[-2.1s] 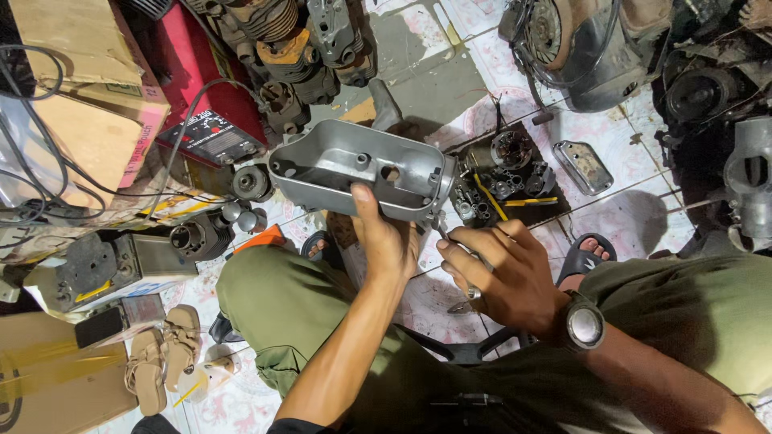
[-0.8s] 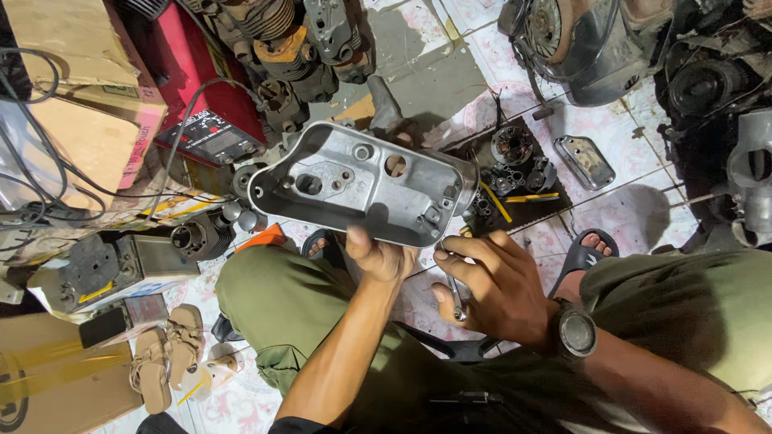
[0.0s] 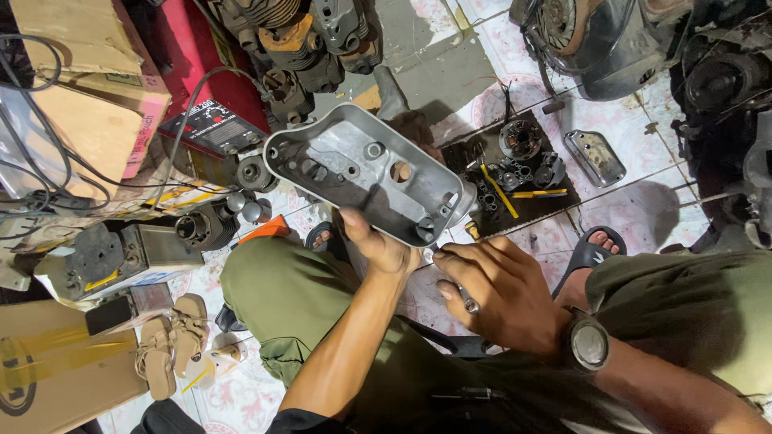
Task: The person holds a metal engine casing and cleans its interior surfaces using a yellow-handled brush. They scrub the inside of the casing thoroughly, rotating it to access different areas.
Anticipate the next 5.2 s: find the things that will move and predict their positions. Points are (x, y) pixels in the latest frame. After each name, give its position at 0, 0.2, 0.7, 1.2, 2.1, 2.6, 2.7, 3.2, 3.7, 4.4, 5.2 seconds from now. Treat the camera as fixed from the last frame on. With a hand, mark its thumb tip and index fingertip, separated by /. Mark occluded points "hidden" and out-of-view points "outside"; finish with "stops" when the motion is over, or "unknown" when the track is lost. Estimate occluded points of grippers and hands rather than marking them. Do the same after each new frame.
gray metal engine casing: (368, 175) (364, 174) (366, 174) (368, 179) (382, 194) (380, 198) (381, 197) (374, 194) (373, 165) (401, 181) (425, 198)
small metal socket wrench: (463, 293) (468, 294) (461, 298) (477, 280) (468, 296) (468, 297) (472, 296) (478, 291) (542, 177) hidden hidden
left hand: (348, 220)/(399, 169) (351, 217)/(389, 166) (365, 217)/(391, 171) (359, 218)/(390, 159) (341, 248)/(399, 152) (339, 262)/(407, 154) (344, 264)/(412, 156) (333, 248)/(399, 156) (327, 194)/(376, 139) (365, 184)/(401, 157) (383, 191)/(438, 176)
right hand: (441, 283)/(436, 264) (444, 290)/(436, 268) (438, 290)/(432, 266) (456, 277)/(442, 260) (446, 289)/(452, 274) (443, 290)/(451, 276) (447, 288)/(455, 278) (445, 276)/(439, 267) (516, 183)/(517, 165) (528, 213)/(531, 211) (512, 220)/(515, 221)

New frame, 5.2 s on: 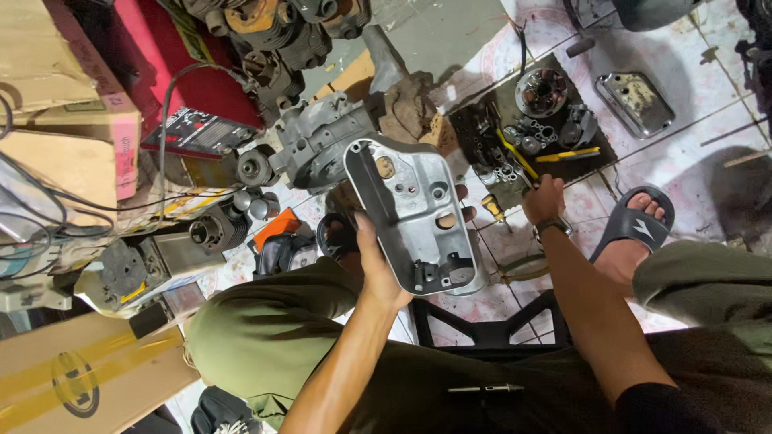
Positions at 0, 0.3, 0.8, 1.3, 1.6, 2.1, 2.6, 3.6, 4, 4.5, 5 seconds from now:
gray metal engine casing: (413, 217) (412, 224) (411, 227) (414, 226) (422, 236) (444, 253) (463, 255) (485, 262) (478, 257) (473, 258) (471, 252)
left hand: (359, 219)/(428, 185) (359, 225)/(425, 196) (355, 224)/(426, 196) (362, 226)/(429, 199) (366, 239)/(431, 204) (389, 254)/(447, 233) (408, 242)/(468, 233) (434, 239)/(490, 237) (428, 234)/(491, 240) (425, 232)/(490, 220) (422, 232)/(483, 223)
right hand: (534, 192)/(538, 191) (517, 201)/(526, 198) (518, 200)/(524, 195) (525, 195)/(530, 192) (544, 149)/(552, 150) (463, 295)/(463, 270) (491, 244)/(481, 255) (510, 236)/(486, 230) (508, 226)/(481, 214) (498, 239)/(469, 213) (486, 235)/(473, 217)

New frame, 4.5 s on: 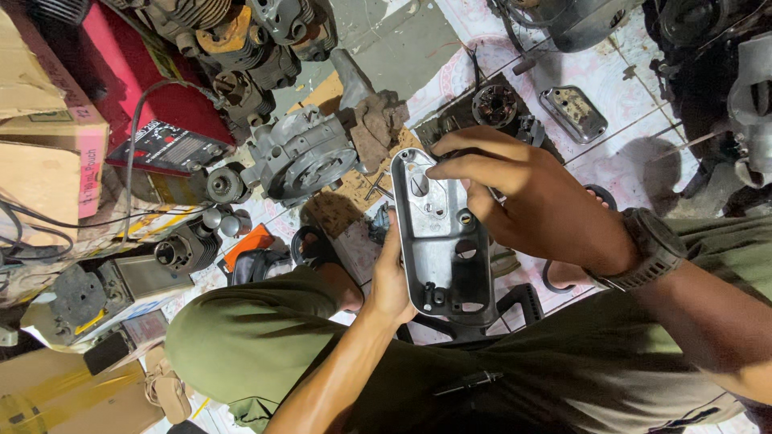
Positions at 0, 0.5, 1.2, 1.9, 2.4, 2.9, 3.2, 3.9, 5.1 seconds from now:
gray metal engine casing: (442, 239) (439, 234) (441, 234) (409, 215) (374, 204) (374, 202) (375, 210) (395, 242) (426, 201)
left hand: (397, 217)/(454, 205) (394, 217)/(448, 208) (398, 221)/(439, 218) (352, 213)/(417, 192) (332, 198)/(375, 181) (338, 195)/(374, 183) (340, 198)/(379, 191) (352, 235)/(384, 213) (369, 243)/(385, 198)
right hand: (458, 198)/(433, 182) (450, 205)/(437, 188) (444, 214)/(466, 228) (463, 170)/(473, 156) (484, 194)/(487, 188) (493, 188)/(496, 183) (498, 162)/(492, 159) (457, 207)/(421, 172) (436, 256)/(450, 162)

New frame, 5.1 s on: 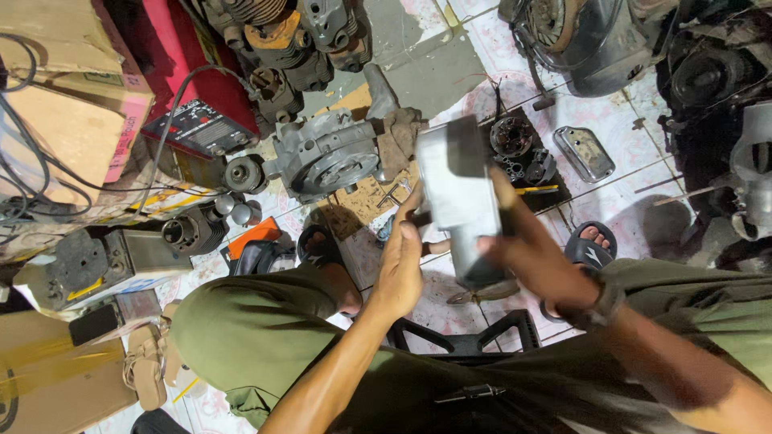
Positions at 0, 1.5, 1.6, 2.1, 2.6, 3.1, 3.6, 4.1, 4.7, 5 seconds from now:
gray metal engine casing: (461, 199) (455, 201) (452, 207) (457, 205) (454, 205) (432, 204) (427, 220) (429, 221) (407, 224) (409, 234)
left hand: (406, 229)/(420, 194) (362, 212)/(404, 167) (361, 216)/(403, 176) (367, 215)/(412, 206) (353, 223)/(405, 210) (368, 231)/(433, 183) (358, 225)/(429, 186) (360, 225)/(416, 185) (340, 217)/(403, 185) (343, 216)/(402, 187)
right hand: (467, 250)/(485, 168) (480, 267)/(476, 178) (482, 259)/(471, 167) (485, 268)/(505, 162) (494, 267)/(505, 172) (469, 284)/(491, 175) (456, 308)/(475, 193) (468, 295)/(472, 190) (498, 239)/(476, 185) (507, 228)/(479, 213)

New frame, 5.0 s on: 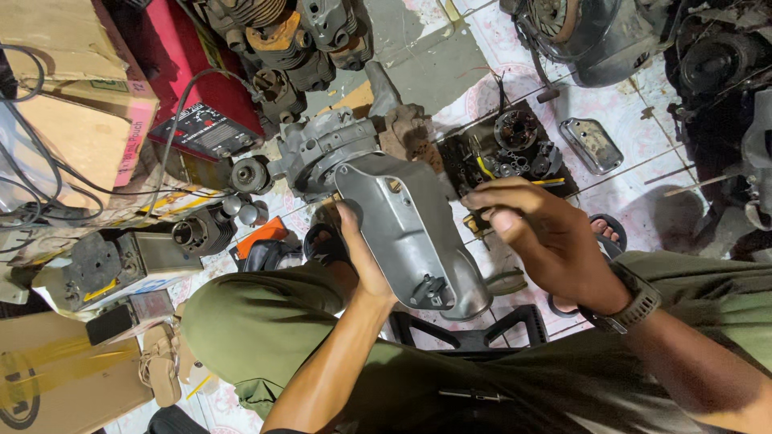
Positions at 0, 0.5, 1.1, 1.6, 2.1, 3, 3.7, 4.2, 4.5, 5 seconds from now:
gray metal engine casing: (408, 231) (418, 229) (431, 232) (437, 235) (406, 206) (400, 218) (421, 222) (422, 233) (422, 241) (417, 242)
yellow-handled brush: (485, 169) (485, 169) (485, 169) (485, 169) (485, 169) (485, 169) (485, 169) (485, 169) (428, 139) (451, 155)
left hand: (341, 215)/(400, 185) (351, 210)/(424, 185) (367, 213)/(441, 184) (382, 215)/(418, 190) (356, 195)/(399, 209) (363, 175)/(372, 176) (394, 179)/(415, 194) (374, 196)/(415, 198) (368, 202)/(410, 198) (349, 215)/(412, 191)
right hand: (501, 224)/(474, 210) (521, 201)/(506, 158) (478, 251)/(469, 187) (481, 246)/(470, 187) (567, 152)/(554, 128) (499, 140)/(498, 127) (502, 215)/(501, 210) (505, 206)/(505, 206) (507, 186)/(506, 180) (533, 204)/(531, 160)

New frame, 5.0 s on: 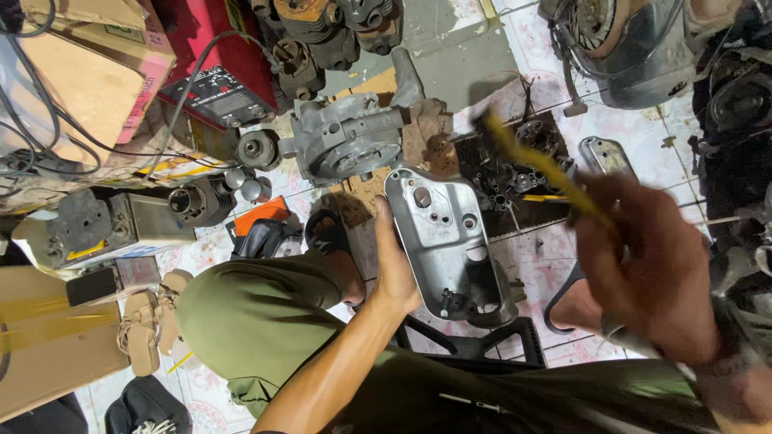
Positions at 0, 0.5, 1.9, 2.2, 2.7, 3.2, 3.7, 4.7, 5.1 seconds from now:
gray metal engine casing: (446, 246) (454, 240) (451, 225) (449, 223) (453, 222) (447, 221) (453, 222) (457, 223) (460, 222)
yellow-handled brush: (549, 169) (474, 223) (471, 236) (474, 235) (476, 229) (480, 231) (478, 222) (475, 222) (473, 214)
left hand: (380, 208)/(447, 191) (387, 205)/(459, 187) (388, 197)/(461, 177) (387, 198)/(441, 171) (395, 195)/(442, 174) (384, 200)/(434, 174) (385, 199)/(443, 173) (389, 208)/(449, 185) (398, 210)/(404, 165)
right hand: (590, 227)/(596, 181) (542, 277)/(517, 268) (510, 292)/(525, 305) (515, 292)/(512, 281) (520, 289)/(522, 288) (528, 297)/(519, 285) (518, 291)/(506, 273) (500, 299)/(496, 275) (501, 293)/(496, 264)

